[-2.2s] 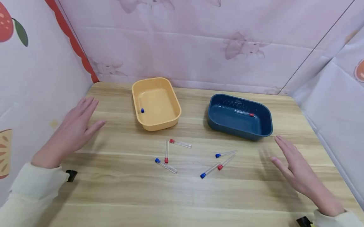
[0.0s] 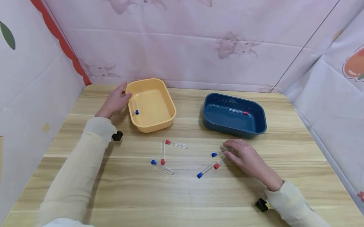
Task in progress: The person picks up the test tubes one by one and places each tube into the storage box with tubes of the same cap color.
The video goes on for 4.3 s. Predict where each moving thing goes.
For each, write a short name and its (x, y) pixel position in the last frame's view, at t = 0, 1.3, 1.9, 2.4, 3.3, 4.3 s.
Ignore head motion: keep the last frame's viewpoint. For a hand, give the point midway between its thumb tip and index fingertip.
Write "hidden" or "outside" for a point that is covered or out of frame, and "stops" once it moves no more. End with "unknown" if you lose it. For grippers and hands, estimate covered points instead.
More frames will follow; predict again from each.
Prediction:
yellow plastic storage box: (151, 105) (144, 107) (140, 108) stops
blue-capped test tube: (221, 153) (218, 149) (217, 148) (218, 148) (214, 147) (210, 148)
left hand: (127, 86) (118, 91) (112, 91) (109, 93) (104, 101) (104, 107)
right hand: (220, 149) (212, 149) (210, 148) (211, 148) (208, 146) (205, 147)

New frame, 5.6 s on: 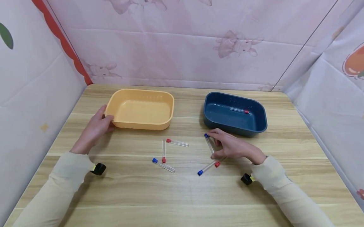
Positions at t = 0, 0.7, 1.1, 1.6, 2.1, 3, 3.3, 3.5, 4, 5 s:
blue-capped test tube: (210, 143) (208, 143) (204, 143) (204, 142) (204, 142) (204, 143) (200, 142) (198, 137) (185, 118) (156, 99)
right hand: (206, 145) (205, 145) (204, 143) (201, 142) (199, 143) (199, 144) (197, 143) (194, 138) (181, 119) (153, 103)

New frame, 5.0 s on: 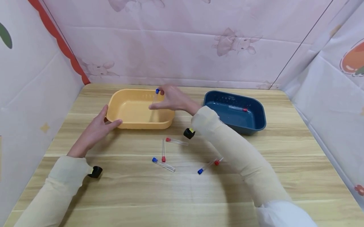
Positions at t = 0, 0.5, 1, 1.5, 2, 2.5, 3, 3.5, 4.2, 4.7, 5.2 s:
blue-capped test tube: (155, 98) (145, 104) (142, 107) (142, 111) stops
right hand: (151, 102) (141, 107) (138, 108) (139, 107) (147, 97) (161, 101) (177, 111) (195, 127) (204, 143) (203, 153) (201, 158)

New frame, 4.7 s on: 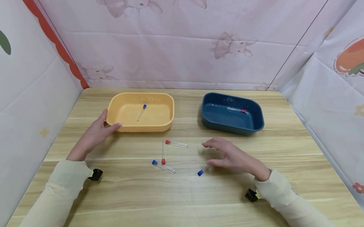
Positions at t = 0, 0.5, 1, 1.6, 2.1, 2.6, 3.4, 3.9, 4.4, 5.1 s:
blue-capped test tube: (206, 168) (206, 168) (206, 167) (203, 162) (202, 153) (202, 147) stops
right hand: (202, 154) (200, 160) (199, 165) (198, 160) (199, 154) (198, 148) (194, 147) stops

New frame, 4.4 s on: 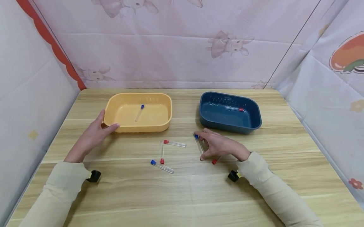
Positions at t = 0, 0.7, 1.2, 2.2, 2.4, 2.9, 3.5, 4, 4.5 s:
blue-capped test tube: (200, 145) (199, 144) (196, 140) (182, 122) (177, 118) (166, 106) (156, 99) (149, 102) (147, 106)
right hand: (194, 146) (194, 146) (191, 142) (177, 126) (174, 122) (162, 109) (152, 104) (145, 105) (143, 108)

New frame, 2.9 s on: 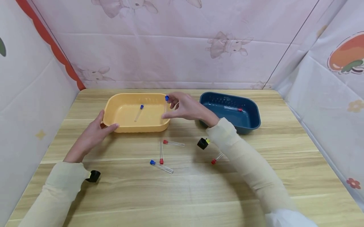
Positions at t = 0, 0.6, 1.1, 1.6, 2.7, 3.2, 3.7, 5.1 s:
blue-capped test tube: (166, 106) (156, 99) (148, 102) (147, 106) (148, 113) stops
right hand: (162, 109) (151, 104) (144, 105) (143, 109) (143, 109) (143, 108) (151, 103) (173, 146)

